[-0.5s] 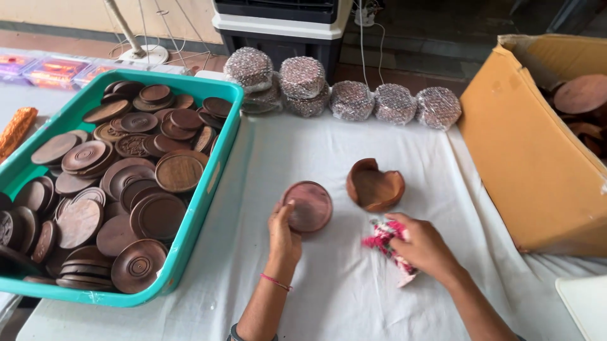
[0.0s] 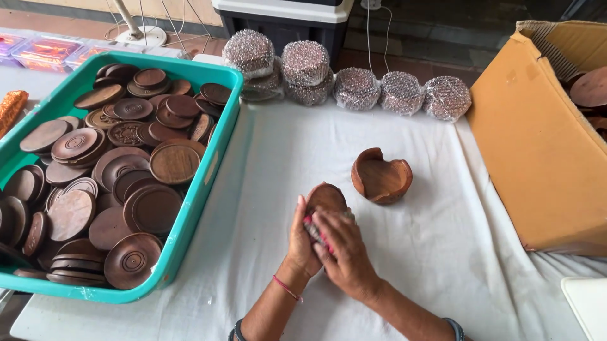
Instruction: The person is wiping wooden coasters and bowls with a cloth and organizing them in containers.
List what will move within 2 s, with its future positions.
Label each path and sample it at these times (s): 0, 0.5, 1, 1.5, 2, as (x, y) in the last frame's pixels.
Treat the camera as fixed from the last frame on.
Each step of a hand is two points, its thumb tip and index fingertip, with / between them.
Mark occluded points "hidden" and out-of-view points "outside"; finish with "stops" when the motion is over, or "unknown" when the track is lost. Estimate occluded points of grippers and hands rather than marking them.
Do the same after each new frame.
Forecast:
round wooden coaster: (325, 208) (325, 208) (322, 216) (329, 218) (326, 224)
pink and white patterned cloth: (320, 230) (317, 218) (329, 204) (345, 207) (350, 214)
left hand: (301, 197)/(331, 190) (299, 197)/(330, 183) (307, 199)/(337, 191) (315, 200)/(334, 197) (311, 193)/(320, 195)
right hand: (315, 243)/(316, 213) (319, 229)/(315, 206) (323, 225)/(315, 202) (343, 202)/(348, 181) (353, 210)/(351, 195)

